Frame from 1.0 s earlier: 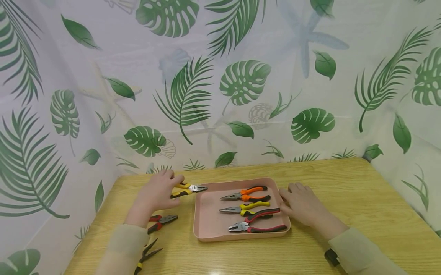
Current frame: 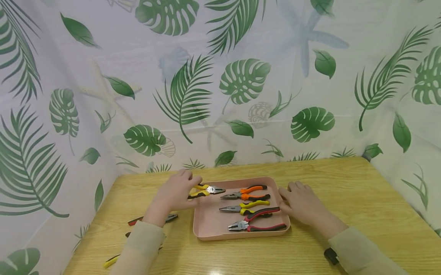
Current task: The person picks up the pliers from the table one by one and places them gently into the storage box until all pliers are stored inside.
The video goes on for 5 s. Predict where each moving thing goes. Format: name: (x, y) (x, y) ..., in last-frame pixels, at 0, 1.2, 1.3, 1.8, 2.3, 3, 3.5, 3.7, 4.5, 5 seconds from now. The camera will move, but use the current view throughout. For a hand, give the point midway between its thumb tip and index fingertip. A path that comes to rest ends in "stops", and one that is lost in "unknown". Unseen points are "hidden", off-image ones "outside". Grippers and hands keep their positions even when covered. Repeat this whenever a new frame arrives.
yellow and black combination pliers: (204, 190) (225, 192) (227, 192) (232, 193) (234, 196) (232, 200) stops
left hand: (209, 187) (229, 186) (231, 187) (234, 188) (235, 191) (233, 186) (231, 186) (229, 186) (214, 188) (206, 188)

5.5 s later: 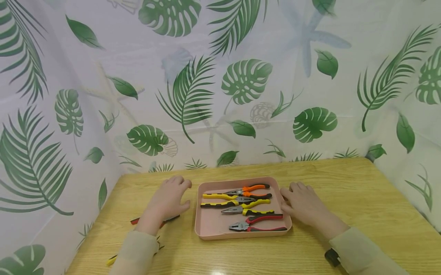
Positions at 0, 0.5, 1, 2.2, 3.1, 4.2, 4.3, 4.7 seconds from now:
left hand: (199, 189) (191, 191) (185, 197) (172, 206) (171, 212) stops

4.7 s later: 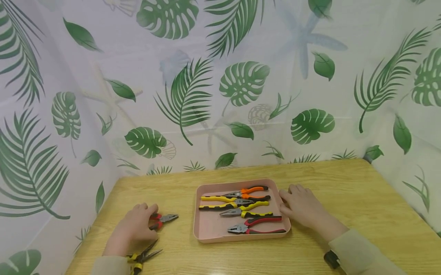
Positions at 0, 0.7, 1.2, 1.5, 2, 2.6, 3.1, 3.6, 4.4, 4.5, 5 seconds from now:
red and black combination pliers: (156, 222) (158, 216) (160, 213) (162, 211) (167, 209) (177, 205) (185, 203) (192, 202) (203, 204) (205, 204) (212, 205)
left hand: (168, 218) (169, 212) (170, 210) (172, 208) (177, 205) (186, 201) (192, 200) (198, 198) (212, 199) (212, 199) (219, 199)

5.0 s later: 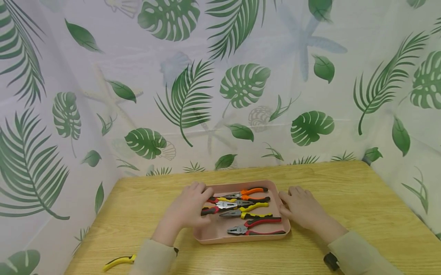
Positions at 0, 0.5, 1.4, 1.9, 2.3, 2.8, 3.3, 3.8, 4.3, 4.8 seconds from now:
red and black combination pliers: (212, 206) (219, 207) (227, 211) (229, 213) (228, 218) stops
left hand: (219, 201) (225, 201) (232, 203) (234, 204) (233, 203) (231, 203) (228, 204) (223, 206) (212, 205) (204, 209)

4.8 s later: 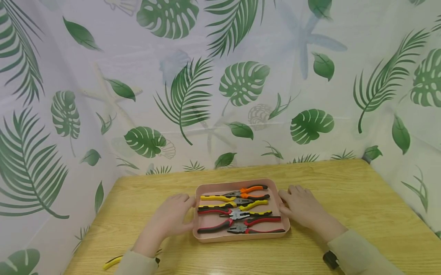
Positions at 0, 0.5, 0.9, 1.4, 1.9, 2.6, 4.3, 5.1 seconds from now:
yellow and black needle-nose pliers: (118, 260) (118, 260) (118, 260) (118, 260) (118, 260) (118, 260) (118, 260) (135, 263)
left hand: (203, 207) (193, 211) (187, 214) (179, 219) (171, 225) (164, 234) (158, 255) (156, 254)

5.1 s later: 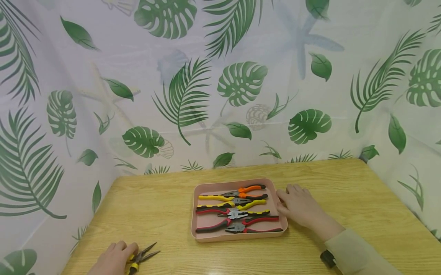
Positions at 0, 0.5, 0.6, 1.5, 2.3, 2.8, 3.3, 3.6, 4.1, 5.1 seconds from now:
yellow and black needle-nose pliers: (133, 261) (133, 256) (134, 255) (141, 246) (148, 238) (156, 230) (163, 225) (168, 223) (177, 216) (196, 210)
left hand: (155, 254) (152, 250) (152, 249) (158, 241) (165, 234) (172, 225) (178, 220) (183, 216) (190, 212) (208, 207)

